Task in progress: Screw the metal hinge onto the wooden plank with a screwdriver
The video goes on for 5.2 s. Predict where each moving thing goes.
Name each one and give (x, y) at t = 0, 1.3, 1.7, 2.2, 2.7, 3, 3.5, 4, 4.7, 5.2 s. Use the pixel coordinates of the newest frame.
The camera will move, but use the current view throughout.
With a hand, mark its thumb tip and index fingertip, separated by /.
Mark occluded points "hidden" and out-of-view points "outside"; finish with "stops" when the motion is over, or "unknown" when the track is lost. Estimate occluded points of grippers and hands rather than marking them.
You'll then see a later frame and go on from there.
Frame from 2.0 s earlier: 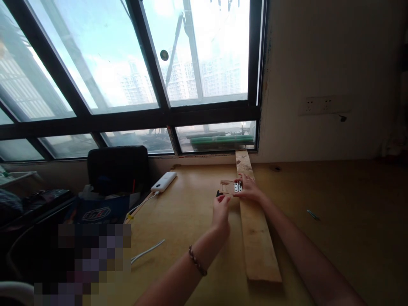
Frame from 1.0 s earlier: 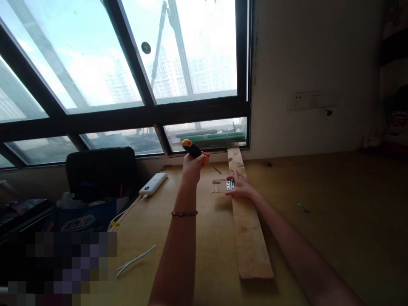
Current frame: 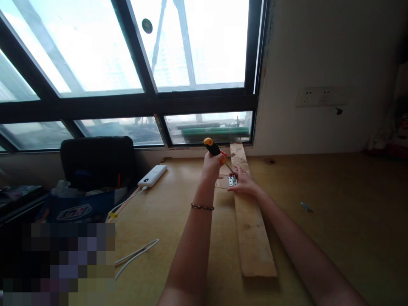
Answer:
black and yellow screwdriver: (219, 155) (229, 153) (230, 154) (228, 155) (221, 155) (211, 153) (214, 155) (219, 155) (222, 154) (223, 151)
left hand: (225, 157)/(222, 154) (235, 158)/(230, 151) (243, 156)/(231, 152) (239, 159)/(225, 150) (229, 160)/(224, 152) (217, 158)/(215, 151) (220, 159)/(219, 154) (227, 157)/(224, 154) (233, 157)/(224, 149) (225, 159)/(222, 149)

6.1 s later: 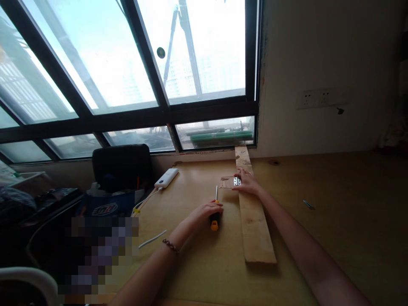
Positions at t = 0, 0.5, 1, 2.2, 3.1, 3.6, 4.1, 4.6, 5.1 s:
black and yellow screwdriver: (215, 213) (214, 201) stops
small metal screw: (309, 204) (309, 204) (309, 204) (308, 202) (242, 180) (235, 179) (234, 180) (233, 181) hidden
left hand: (220, 216)/(226, 218) (221, 201)/(225, 196) unknown
right hand: (233, 189)/(235, 175) (233, 188)/(235, 174) (235, 187)/(235, 174) (315, 207)/(309, 203) (244, 175)/(246, 178) (235, 175)/(237, 179) (234, 177)/(236, 181) (233, 180)/(235, 181) (236, 189)/(234, 172)

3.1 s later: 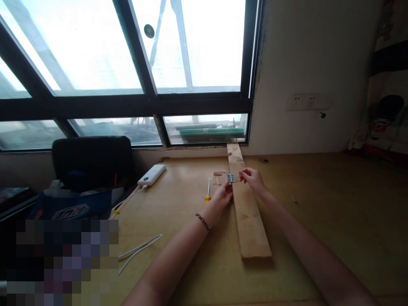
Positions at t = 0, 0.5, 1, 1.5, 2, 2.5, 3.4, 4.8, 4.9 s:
black and yellow screwdriver: (208, 197) (208, 197) (208, 197) (208, 197) (208, 197) (208, 197) (205, 183) (215, 156) (216, 156)
small metal screw: (238, 177) (230, 175) (228, 176) (227, 177) hidden hidden hidden hidden hidden
left hand: (230, 181)/(232, 180) (228, 180)/(231, 180) (228, 181)/(231, 180) (229, 181)/(231, 180) (228, 181)/(229, 178) (221, 179)/(222, 181) (198, 182)/(199, 176) (218, 149)/(214, 154) (219, 149)/(215, 154)
right hand: (240, 172)/(241, 175) (229, 172)/(231, 176) (228, 174)/(230, 178) (226, 177)/(229, 178) (230, 186)/(227, 169) (227, 186)/(228, 171) stops

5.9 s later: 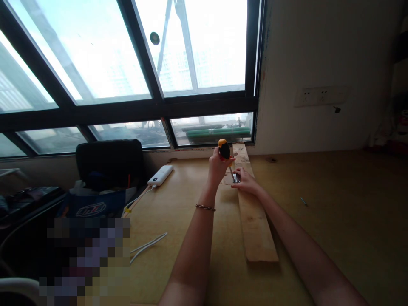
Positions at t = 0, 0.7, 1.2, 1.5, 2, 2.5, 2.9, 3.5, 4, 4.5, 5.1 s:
black and yellow screwdriver: (226, 155) (226, 154) (227, 156) (224, 156) (216, 154) (213, 216) (214, 219) (215, 219) (215, 224) stops
left hand: (236, 161)/(224, 152) (234, 160)/(226, 148) (236, 160)/(223, 147) (228, 160)/(226, 151) (221, 163)/(220, 150) (210, 217)/(222, 218) (214, 224)/(225, 226) (210, 227)/(226, 225) (219, 212)/(226, 208) (233, 181)/(234, 183) (235, 182)/(235, 183)

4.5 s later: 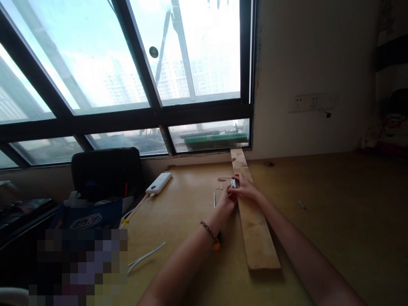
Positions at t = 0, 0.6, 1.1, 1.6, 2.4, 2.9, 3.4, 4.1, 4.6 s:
small metal screw: (302, 205) (302, 205) (303, 205) (303, 205) (264, 182) (238, 179) (236, 182) (235, 185) hidden
right hand: (231, 191)/(233, 176) (233, 191)/(232, 177) (285, 188)/(282, 188) (302, 206)/(299, 203) (266, 183)/(266, 182) (239, 179)/(241, 174) (238, 183)/(239, 174) (236, 185)/(237, 181) (235, 192)/(233, 172)

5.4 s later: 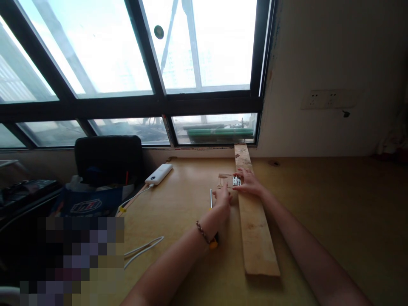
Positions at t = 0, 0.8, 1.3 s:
black and yellow screwdriver: (214, 235) (213, 219) (210, 149)

